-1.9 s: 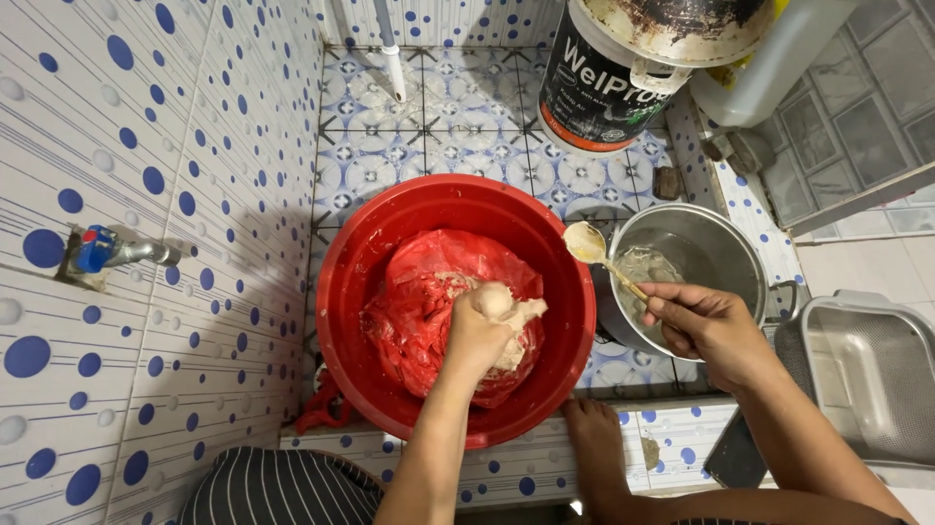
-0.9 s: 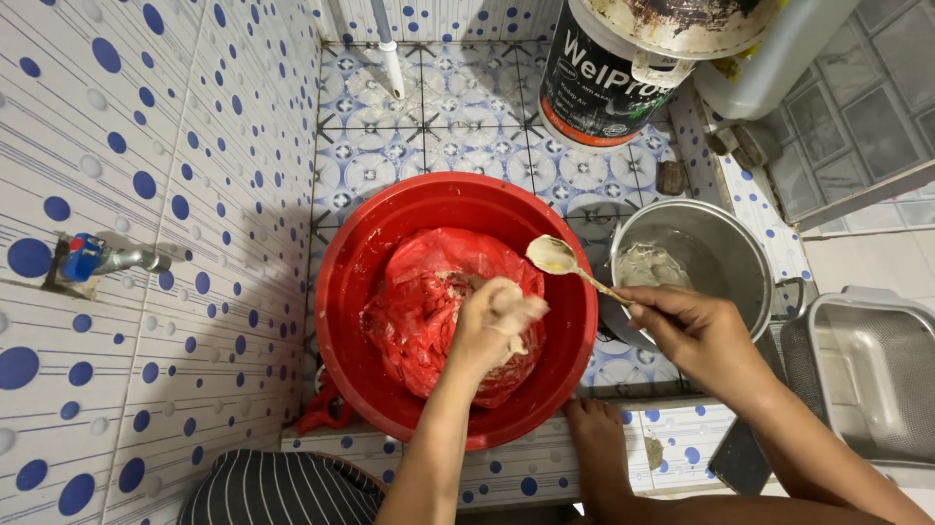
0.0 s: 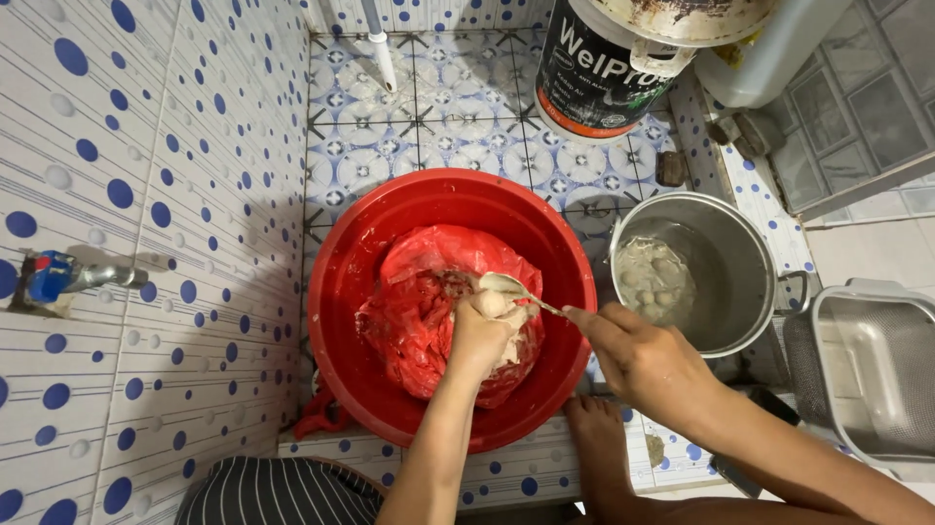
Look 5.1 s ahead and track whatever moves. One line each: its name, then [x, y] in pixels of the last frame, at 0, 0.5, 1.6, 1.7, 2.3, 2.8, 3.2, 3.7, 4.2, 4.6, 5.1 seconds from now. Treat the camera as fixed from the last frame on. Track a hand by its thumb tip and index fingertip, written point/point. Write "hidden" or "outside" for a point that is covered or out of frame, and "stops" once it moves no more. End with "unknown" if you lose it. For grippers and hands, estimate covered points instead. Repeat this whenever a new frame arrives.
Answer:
metal spoon: [524, 295] [529, 325] [659, 309] [666, 308] [683, 284] [686, 262] [684, 259] stops
handful of beige meatball dough: [504, 324] [501, 336] [487, 321] [490, 319] [482, 320] [481, 313] [491, 317] [501, 321] [508, 316] stops
small dough ball: [491, 303] [508, 314] hidden hidden hidden hidden hidden hidden hidden hidden hidden
left hand: [538, 311]/[530, 299] [523, 323]/[516, 314] [509, 374]/[510, 349] [515, 356]/[510, 353] [465, 280]/[480, 300] [491, 285]/[481, 280] [527, 304]/[505, 299] [526, 302]/[519, 298] [518, 291]/[519, 303] [530, 313]/[527, 299] [520, 281]/[517, 277]
right hand: [593, 334]/[571, 325] [582, 343]/[567, 337] [700, 326]/[693, 319] [695, 329]/[683, 320] [704, 311]/[691, 302] [716, 301]/[710, 290] [716, 299]/[709, 287] [709, 300]/[702, 286] stops

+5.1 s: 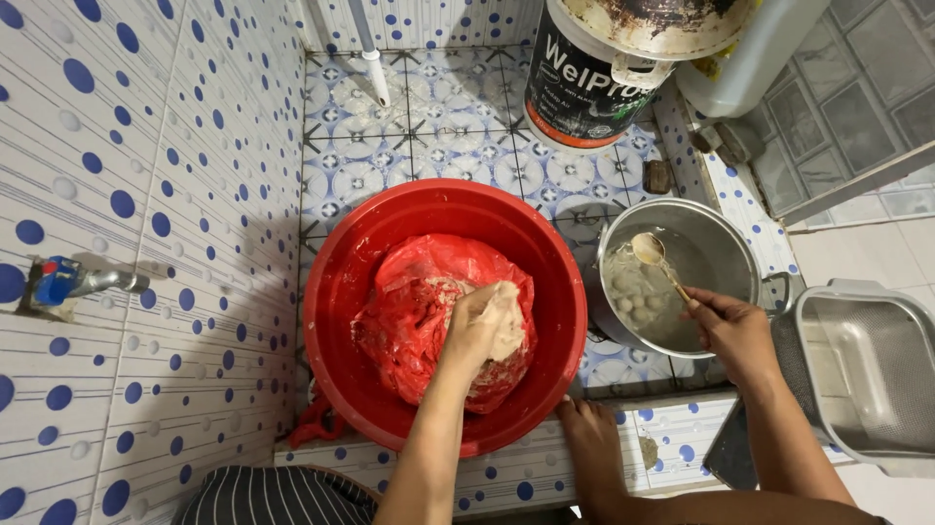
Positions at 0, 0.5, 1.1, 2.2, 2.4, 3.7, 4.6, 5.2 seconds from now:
metal spoon: [663, 265] [659, 263] [574, 255] [538, 309] [607, 267] [530, 367] [549, 354] [568, 322]
handful of beige meatball dough: [501, 322] [503, 326] [502, 325] [489, 318] [482, 316] [498, 325] [488, 323] [495, 315]
small dough ball: hidden [491, 304] [495, 307] [516, 296] [589, 249] hidden hidden hidden
left hand: [510, 288]/[508, 285] [521, 312]/[511, 301] [530, 317]/[523, 304] [505, 323]/[501, 324] [499, 320]/[494, 326] [513, 293]/[497, 303] [501, 299]/[490, 300] [477, 280]/[495, 306]
right hand: [690, 305]/[684, 292] [687, 305]/[683, 291] [637, 314]/[615, 284] [593, 338]/[580, 326] [645, 304]/[636, 289] [559, 370]/[544, 365] [589, 368]/[575, 361] [610, 353]/[596, 341]

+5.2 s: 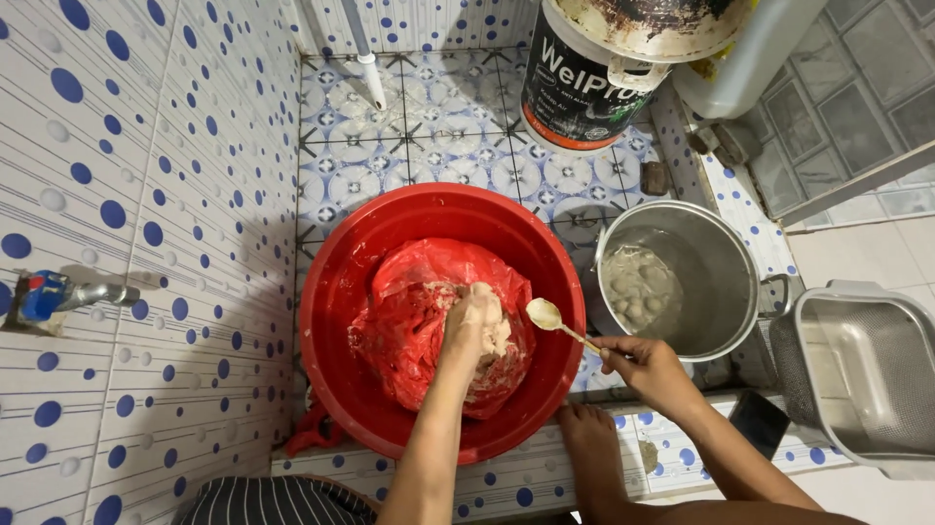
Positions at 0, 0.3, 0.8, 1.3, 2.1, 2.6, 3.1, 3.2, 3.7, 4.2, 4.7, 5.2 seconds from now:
metal spoon: [562, 327] [562, 327] [562, 325] [563, 325] [563, 327] [566, 326] [566, 325] [567, 325] [576, 277] [527, 300] [521, 333] [638, 281]
handful of beige meatball dough: [488, 321] [497, 328] [503, 328] [503, 329] [502, 329] [502, 327] [505, 329] [507, 331] [503, 331] [509, 340] [498, 350] [490, 341]
small dough ball: hidden hidden [492, 306] [497, 310] [496, 311] [499, 308] [499, 315] [493, 313] [498, 313] [499, 317] [498, 325] [621, 264]
left hand: [470, 286]/[488, 312] [526, 311]/[518, 306] [526, 322]/[508, 317] [536, 323]/[523, 306] [535, 320]/[524, 298] [534, 312]/[514, 309] [523, 327]/[519, 318] [520, 320]/[511, 325] [542, 324]/[519, 308] [537, 324]/[527, 315] [516, 335]/[511, 322] [509, 335]/[505, 333]
right hand: [605, 358]/[590, 346] [604, 356]/[591, 346] [604, 356]/[592, 345] [601, 352]/[590, 342] [606, 357]/[593, 345] [609, 355]/[594, 343] [610, 356]/[596, 343] [610, 356]/[595, 342] [616, 316]/[604, 298] [587, 346]/[566, 316] [570, 362]/[546, 348] [669, 312]/[661, 299]

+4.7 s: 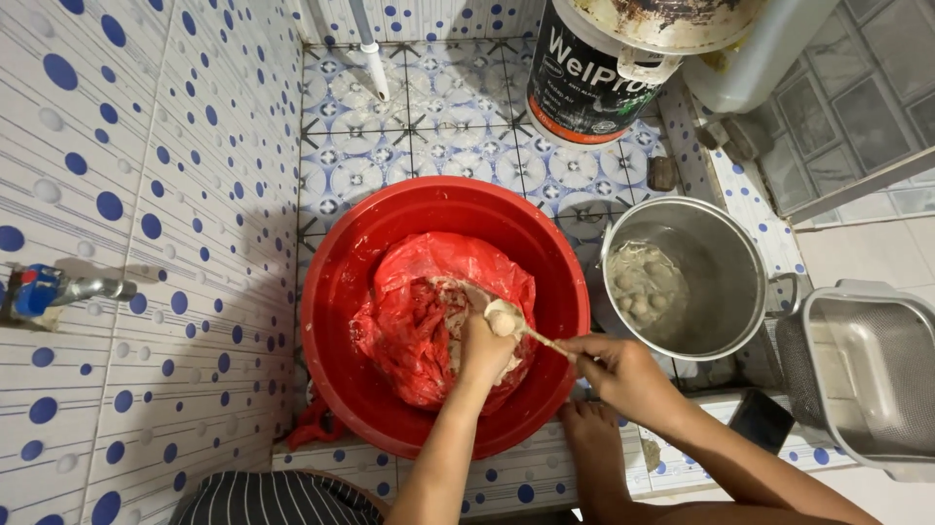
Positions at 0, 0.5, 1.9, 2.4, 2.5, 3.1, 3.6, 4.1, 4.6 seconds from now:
metal spoon: [526, 331] [645, 279] [564, 352] [570, 349] stops
handful of beige meatball dough: [501, 347] [493, 337] [504, 316] [472, 314] [472, 313] [494, 318] stops
small dough ball: [503, 322] [627, 261] hidden hidden hidden hidden hidden hidden hidden
left hand: [520, 332]/[515, 319] [513, 332]/[509, 329] [567, 336]/[552, 319] [485, 301]/[475, 291] [489, 301]/[476, 296] [508, 292]/[513, 297] [526, 310]/[509, 317] [538, 310]/[520, 298] [512, 298]/[516, 307]
right hand: [575, 362]/[551, 347] [676, 311]/[668, 298] [597, 362]/[581, 354] [613, 371]/[596, 362] stops

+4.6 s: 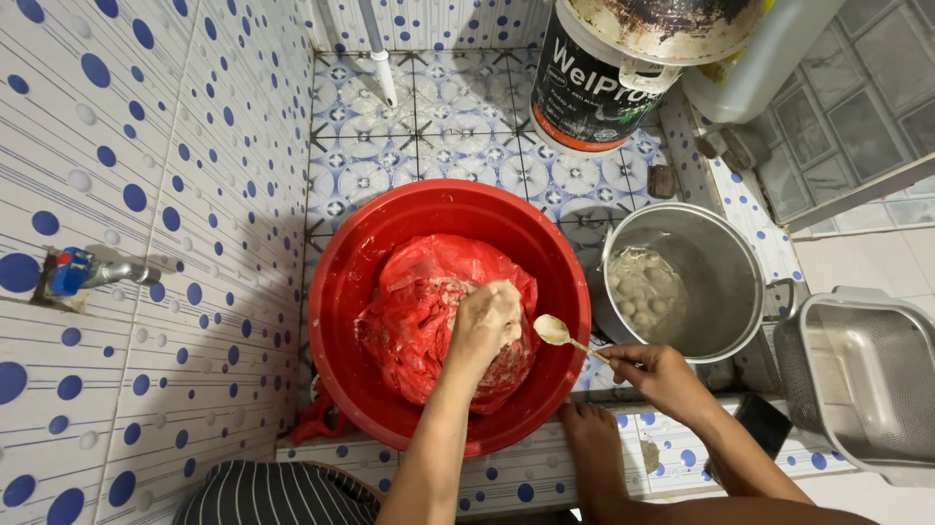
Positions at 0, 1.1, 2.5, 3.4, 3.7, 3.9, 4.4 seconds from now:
metal spoon: [571, 341] [572, 341] [534, 301] [653, 272] [665, 302] [672, 285] [551, 359]
handful of beige meatball dough: [501, 312] [507, 315] [516, 330] [493, 329] [493, 330] [495, 329] [506, 326]
small dough ball: hidden [504, 306] [507, 309] [636, 256] hidden hidden hidden
left hand: [515, 295]/[519, 304] [542, 309]/[528, 296] [539, 319]/[533, 303] [510, 319]/[503, 327] [510, 320]/[503, 328] [513, 319]/[502, 327] [530, 311]/[512, 314]
right hand: [613, 364]/[597, 355] [613, 364]/[598, 353] [596, 346]/[571, 316] [683, 299]/[676, 289] [686, 322]/[677, 314] [693, 312]/[684, 301] [596, 371]/[578, 365]

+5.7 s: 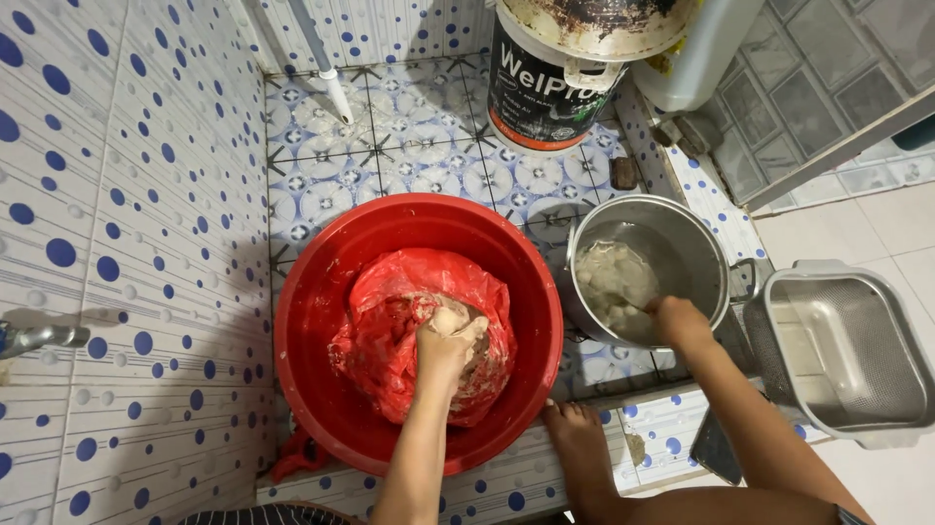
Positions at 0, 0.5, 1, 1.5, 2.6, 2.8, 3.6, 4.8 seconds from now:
metal spoon: [631, 303] [639, 304] [631, 289] [606, 260] [575, 263] [571, 264] [505, 306] [620, 274]
handful of beige meatball dough: [456, 328] [464, 325] [463, 324] [466, 325] [470, 333] [469, 330] [481, 337] [452, 327]
small dough ball: hidden hidden [461, 317] [466, 319] [465, 323] [465, 317] [474, 324] [602, 259]
left hand: [485, 323]/[469, 325] [487, 313]/[482, 313] [497, 323]/[476, 326] [509, 323]/[488, 303] [494, 333]/[487, 332] [512, 329]/[499, 328] [506, 329]/[495, 335] [470, 329]/[464, 330]
right hand: [651, 319]/[643, 313] [658, 319]/[645, 311] [657, 306]/[646, 301] [640, 297]/[633, 285] [618, 303]/[608, 288] [615, 303]/[605, 289] [560, 341]/[537, 328] [647, 298]/[638, 287]

